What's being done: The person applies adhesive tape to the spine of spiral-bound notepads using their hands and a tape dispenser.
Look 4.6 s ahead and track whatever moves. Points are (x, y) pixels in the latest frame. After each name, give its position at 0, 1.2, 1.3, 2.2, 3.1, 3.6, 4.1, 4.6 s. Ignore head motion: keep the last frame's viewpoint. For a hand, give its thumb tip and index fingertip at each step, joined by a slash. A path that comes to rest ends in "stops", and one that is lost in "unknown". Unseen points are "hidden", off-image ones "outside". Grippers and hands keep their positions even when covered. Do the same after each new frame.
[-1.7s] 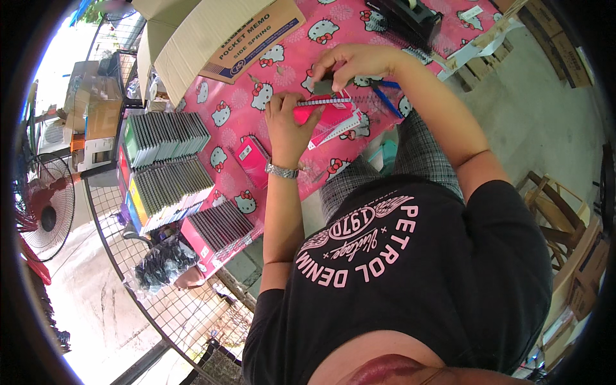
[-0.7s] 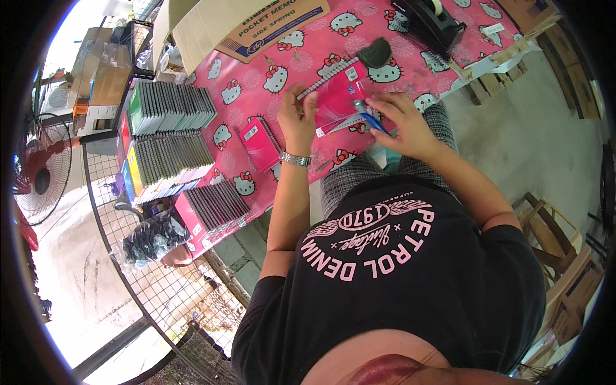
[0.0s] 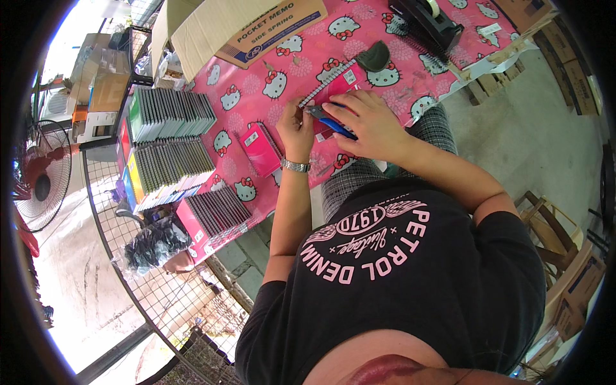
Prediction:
dark green rubber pad: (373, 57) (373, 57) (373, 57) (373, 57) (373, 57) (373, 57) (374, 52) (359, 84)
blue-handled pliers: (328, 120) (401, 100) stops
pink pocket notepad: (332, 90) (261, 147) stops
black spiral coil: hidden hidden hidden (381, 85) (364, 88) (360, 96) hidden hidden
left hand: (307, 108)/(305, 97) (351, 123)/(351, 112) (343, 121)/(345, 109) (343, 124)/(344, 113) (343, 103)/(339, 92) (341, 103)/(339, 90) (346, 107)/(340, 96) (339, 109)/(326, 96)
right hand: (342, 135)/(328, 106) (412, 41)/(409, 35) (404, 44)/(396, 34) (369, 86)/(361, 76) (361, 98)/(349, 85) (358, 103)/(350, 90) (358, 73)/(357, 56) (370, 102)/(345, 93)

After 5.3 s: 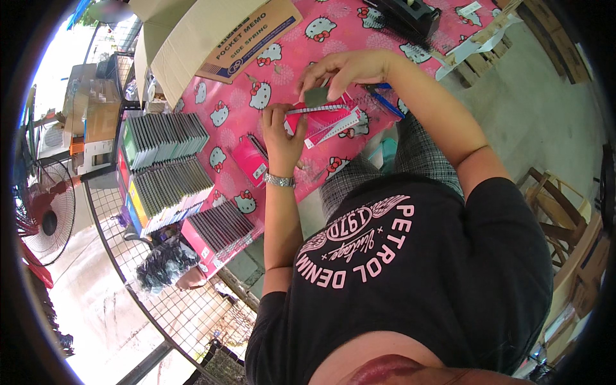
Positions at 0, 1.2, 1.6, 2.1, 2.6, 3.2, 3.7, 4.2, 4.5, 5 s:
dark green rubber pad: (317, 95) (339, 65) (339, 65) (339, 65) (339, 65) (339, 65) (339, 65) (334, 60) (331, 62) (327, 86)
blue-handled pliers: (381, 96) (329, 123) (294, 125) (370, 87) (389, 95) stops
pink pocket notepad: (317, 113) (311, 102) (307, 96) (238, 144) (251, 158) stops
pink pocket notepad: hidden hidden hidden (318, 107) (318, 107) (306, 114) (295, 111) (300, 114) (302, 114) (312, 115)
left hand: (303, 119)/(292, 108) (288, 111)/(282, 103) (285, 118)/(281, 107) (239, 162)/(235, 160) (260, 164)/(248, 162) (308, 126)/(309, 107) (314, 109)/(307, 99) (324, 112)/(317, 102) (319, 113)/(308, 103) (326, 116)/(309, 105)
right hand: (334, 96)/(312, 94) (340, 133)/(334, 102) (310, 133)/(303, 111) (372, 93)/(370, 78) (394, 35)/(393, 29) (351, 90)/(337, 83) (343, 99)/(326, 91) (335, 89)/(326, 78) (340, 77)/(327, 63) (343, 94)/(322, 90)

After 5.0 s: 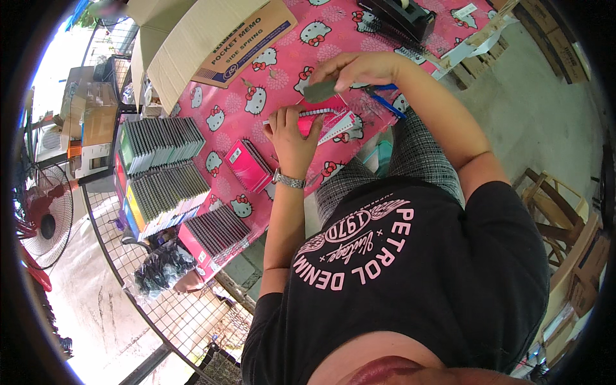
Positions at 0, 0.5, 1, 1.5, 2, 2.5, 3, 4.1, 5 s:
dark green rubber pad: (321, 90) (308, 98) (351, 68) (399, 50) (399, 50) (399, 50) (357, 56) (367, 55) (367, 55)
blue-handled pliers: (381, 95) (381, 95) (381, 95) (354, 101) (289, 142) (392, 92) stops
pink pocket notepad: (306, 118) (304, 114) (304, 105) (297, 103) (301, 102) (243, 167) (248, 164) stops
pink pocket notepad: hidden hidden hidden hidden hidden (314, 106) (314, 106) (312, 112) (297, 113)
left hand: (320, 119)/(303, 108) (297, 122)/(282, 114) (283, 115)/(276, 111) (278, 118)/(273, 113) (280, 129)/(277, 122) (226, 147)/(222, 142) (311, 120)/(302, 106) (329, 138)/(329, 124) (313, 112)/(309, 101)
right hand: (337, 98)/(316, 93) (328, 96)/(305, 96) (354, 85)/(348, 58) (363, 115)/(351, 87) (306, 146)/(296, 129) (393, 74)/(397, 53) (368, 44)/(370, 37) (390, 39)/(388, 33) (334, 100)/(323, 93)

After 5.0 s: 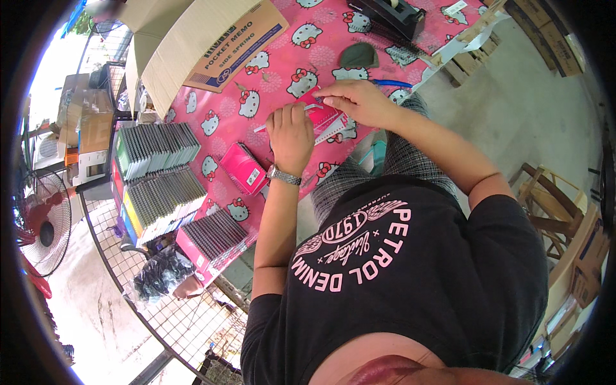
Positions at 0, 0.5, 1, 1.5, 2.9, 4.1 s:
dark green rubber pad: (358, 56) (358, 56) (358, 56) (357, 63) (307, 91) (333, 68)
blue-handled pliers: (387, 85) (387, 85) (387, 85) (387, 85) (387, 85) (329, 127)
left hand: (307, 115)/(302, 104) (308, 114)/(304, 105) (315, 118)/(310, 105) (318, 118)/(312, 107) (302, 120)/(286, 111) (276, 118)/(268, 113)
right hand: (326, 102)/(315, 96) (325, 106)/(312, 100) (328, 113)/(309, 94) (376, 71)/(360, 59) (314, 95)/(300, 95) (341, 140)/(331, 111)

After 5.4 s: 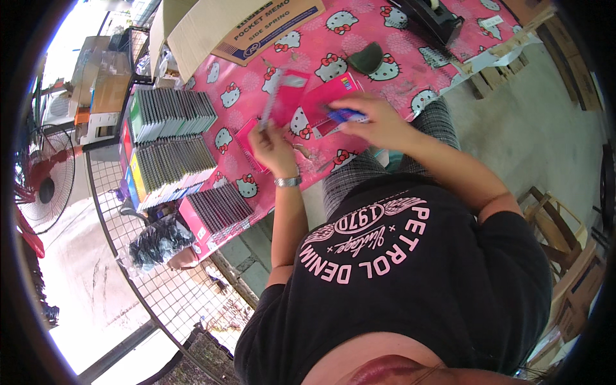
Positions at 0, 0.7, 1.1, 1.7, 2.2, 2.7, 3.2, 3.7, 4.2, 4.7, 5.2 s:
dark green rubber pad: (366, 59) (366, 59) (366, 59) (366, 59) (366, 59) (366, 59) (360, 60) (354, 84) (344, 87) (334, 81) (320, 82)
blue-handled pliers: (344, 115) (400, 100) stops
pink pocket notepad: (283, 98) (256, 144) stops
left hand: (273, 128)/(264, 123) (342, 117)/(337, 103) (347, 130)/(345, 118) (322, 106)/(323, 95) (336, 98)/(328, 89) (342, 97)/(335, 86) (343, 99)/(339, 88) (346, 108)/(331, 95) (343, 104)/(328, 91) (334, 103)/(320, 90) (316, 98)/(306, 89)
right hand: (346, 126)/(339, 106) (416, 43)/(415, 31) (396, 53)/(391, 40) (357, 93)/(347, 81) (356, 91)/(348, 82) (358, 98)/(352, 89) (356, 67)/(358, 51) (363, 94)/(340, 90) (358, 96)/(336, 88) (343, 87)/(325, 79) (329, 85)/(315, 83)

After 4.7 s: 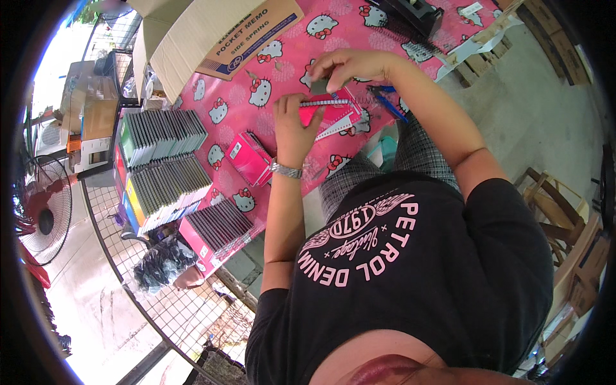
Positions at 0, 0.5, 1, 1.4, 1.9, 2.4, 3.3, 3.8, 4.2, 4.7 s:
dark green rubber pad: (320, 87) (306, 89) (363, 64) stops
blue-handled pliers: (385, 97) (385, 97) (385, 97) (345, 112) (320, 129) (392, 96) stops
pink pocket notepad: (321, 107) (316, 101) (315, 97) (314, 97) (306, 88) (247, 156) stops
pink pocket notepad: hidden hidden hidden hidden (323, 107) (323, 107) (328, 109) (313, 106) (302, 113) (307, 113)
black spiral coil: hidden hidden hidden hidden hidden hidden (395, 52) (375, 89) (365, 92) (353, 96)
left hand: (321, 109)/(306, 97) (304, 105)/(293, 97) (291, 100)/(288, 96) (290, 102)/(287, 98) (288, 113)/(284, 106) (239, 136)/(231, 128) (329, 132)/(333, 113) (319, 110)/(318, 94) (322, 108)/(317, 94) (327, 111)/(321, 92)
right hand: (329, 92)/(310, 86) (315, 92)/(301, 91) (361, 77)/(360, 48) (354, 129)/(348, 96) (323, 131)/(312, 117) (391, 58)/(390, 43) (387, 53)/(376, 40) (367, 88)/(356, 78) (330, 113)/(323, 91) (345, 98)/(337, 90)

